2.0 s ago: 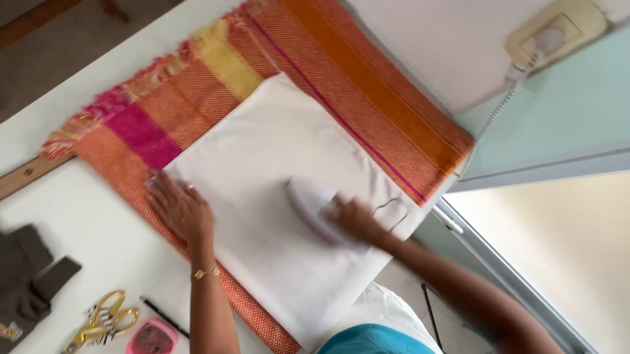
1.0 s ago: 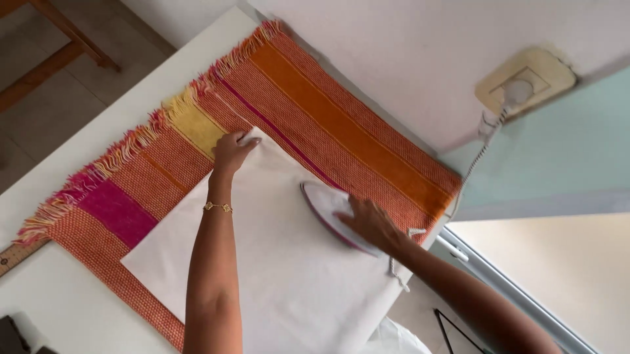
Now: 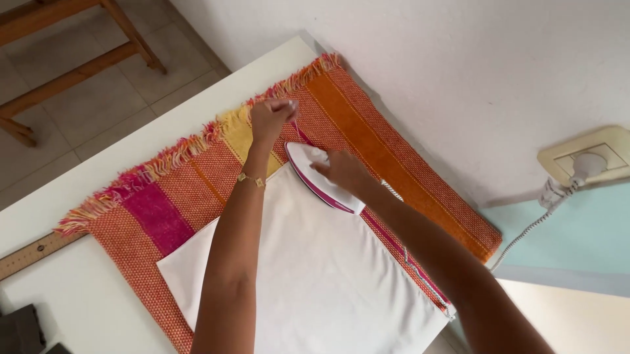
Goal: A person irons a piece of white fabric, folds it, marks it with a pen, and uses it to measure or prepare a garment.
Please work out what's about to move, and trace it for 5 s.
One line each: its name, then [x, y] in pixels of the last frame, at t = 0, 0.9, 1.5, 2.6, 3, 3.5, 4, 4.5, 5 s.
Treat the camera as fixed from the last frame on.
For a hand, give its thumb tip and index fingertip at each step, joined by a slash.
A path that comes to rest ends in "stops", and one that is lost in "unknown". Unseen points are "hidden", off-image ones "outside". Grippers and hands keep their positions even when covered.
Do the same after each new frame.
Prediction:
white and magenta iron: [323, 178] [312, 196] [270, 237] [267, 245] [322, 192] [400, 195] [407, 180] stops
white fabric piece: [300, 275] [300, 275] [300, 275] [300, 275] [300, 275] [300, 275] [306, 287] [322, 297] [308, 314]
left hand: [297, 104]/[299, 102] [249, 195]/[235, 170] [193, 267]/[170, 253] [185, 277]/[160, 267] [197, 270]/[164, 268] [188, 302]/[157, 297] outside outside outside
right hand: [311, 165]/[328, 161] [301, 194]/[314, 180] [257, 237]/[265, 214] [249, 240]/[268, 220] [307, 183]/[326, 175] [389, 188]/[402, 173] [413, 269]/[415, 269] outside [490, 258]/[494, 269]

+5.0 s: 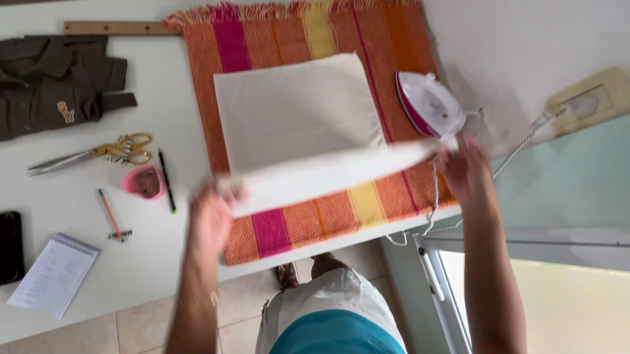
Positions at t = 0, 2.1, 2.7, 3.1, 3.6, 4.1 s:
white fabric piece: [307, 143] [320, 110] [307, 14] outside [302, 93] [305, 111]
left hand: [229, 191]/[224, 185] [270, 158]/[260, 152] outside outside [235, 177]/[239, 180] [251, 213]/[245, 213]
right hand: [464, 136]/[463, 145] [404, 172]/[406, 165] outside outside [398, 143]/[397, 154] [421, 152]/[437, 144]

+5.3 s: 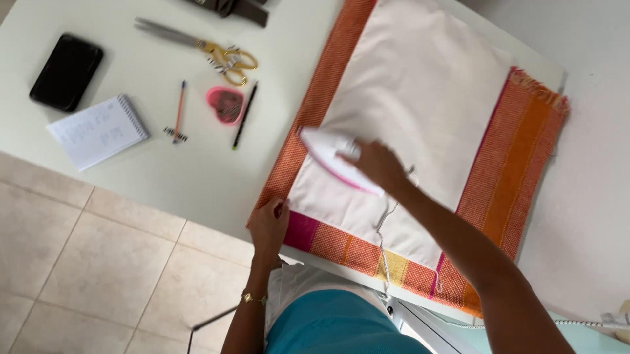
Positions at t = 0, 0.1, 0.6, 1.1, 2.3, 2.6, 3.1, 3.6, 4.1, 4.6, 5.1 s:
white and magenta iron: [342, 159] [344, 145] [331, 166] [315, 202] [364, 207] [384, 214] [419, 226] [447, 252] [465, 256] [493, 261] [493, 261]
white fabric piece: [404, 128] [401, 134] [401, 129] [401, 125] [406, 134] [406, 134] [404, 138] [403, 135] [406, 133] [404, 133] [409, 150]
left hand: [289, 203]/[287, 209] [288, 203]/[287, 209] [284, 201]/[285, 208] [267, 214]/[269, 221] [310, 197]/[310, 176] [297, 192]/[290, 172] [296, 195]/[288, 183] [292, 192]/[287, 182] [294, 193]/[289, 187] [293, 198]/[283, 202] [286, 226]/[283, 241]
right hand: [337, 156]/[354, 149] [335, 140]/[355, 133] [323, 164]/[342, 154] [313, 207]/[328, 195] [360, 213]/[377, 206] [381, 223]/[395, 218] [413, 229]/[426, 234] [445, 248]/[451, 259] [470, 248]/[473, 268] [432, 252]/[454, 255] [447, 287]/[443, 292]

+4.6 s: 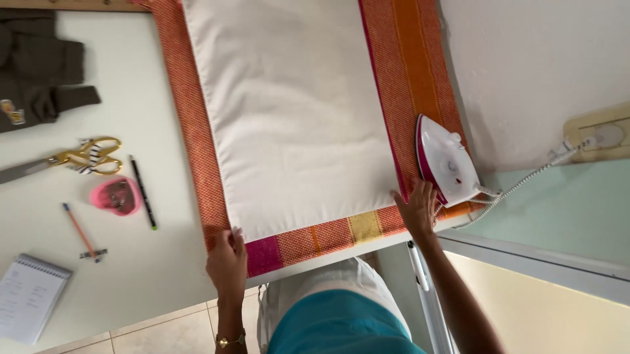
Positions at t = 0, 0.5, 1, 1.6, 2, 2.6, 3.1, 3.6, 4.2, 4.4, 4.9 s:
white and magenta iron: [446, 161] [446, 161] [446, 161] [369, 211] [308, 174] [303, 222] [301, 200] [265, 187] [277, 231] [332, 201] [363, 191]
white fabric piece: [295, 108] [304, 125] [314, 165] [310, 158] [305, 152] stops
left hand: [240, 231]/[236, 239] [242, 265]/[250, 277] [253, 297]/[240, 293] [252, 263]/[244, 262] [255, 265]/[252, 278] [252, 262]/[251, 270] [252, 265]/[251, 272] [251, 270]/[251, 275] [237, 261]/[221, 252] [254, 224]/[241, 205] [267, 210]/[250, 189]
right hand: [393, 189]/[414, 178] [419, 213]/[418, 218] [459, 180]/[479, 165] [376, 214]/[386, 212] [312, 171]/[296, 170] [301, 223]/[316, 203] [302, 208]/[316, 187] [257, 198]/[270, 178] [271, 234]/[286, 220] [326, 201]/[341, 189] [352, 186]/[369, 181]

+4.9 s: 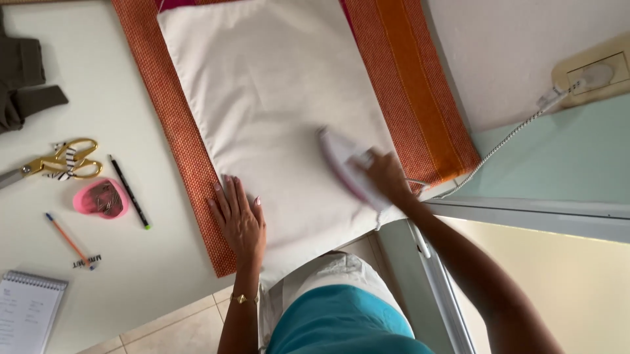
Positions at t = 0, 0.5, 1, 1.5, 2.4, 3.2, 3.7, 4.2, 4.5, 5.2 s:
white and magenta iron: [354, 167] [383, 147] [364, 114] [358, 93] [295, 89] [228, 135] [213, 97] [203, 84] [229, 75] [273, 61]
white fabric piece: [290, 133] [290, 133] [290, 133] [290, 133] [288, 121] [287, 124] [290, 127] [289, 126] [288, 121] [282, 115]
left hand: [258, 197]/[238, 177] [258, 197]/[237, 178] [234, 170]/[212, 151] [212, 140]/[188, 129] [187, 65]/[185, 70] [178, 57]/[177, 60] [170, 30]/[166, 31] [165, 24]/[162, 22] [168, 25]/[163, 26] [170, 28]/[165, 29]
right hand: [342, 163]/[359, 157] [368, 142]/[385, 144] [349, 93]/[368, 102] [339, 75]/[358, 84] [280, 79]/[305, 84] [216, 134]/[235, 122] [199, 94]/[217, 82] [188, 78]/[209, 73] [218, 69]/[241, 64] [258, 58]/[279, 52]

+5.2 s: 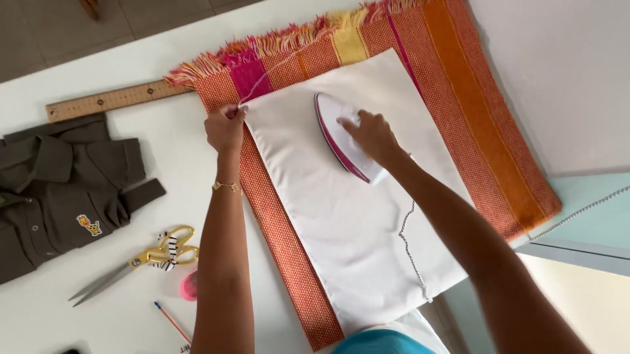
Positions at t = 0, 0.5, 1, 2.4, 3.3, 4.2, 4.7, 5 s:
white and magenta iron: [349, 138] [352, 189] [339, 148] [378, 99] [381, 156] [411, 213] [442, 221] [463, 182]
right hand: [335, 135]/[352, 126] [359, 188]/[356, 182] [329, 128]/[344, 128] [364, 77]/[380, 82] [377, 144]/[386, 143] [413, 217]/[422, 208] [448, 220]/[449, 211] [458, 171]/[464, 175]

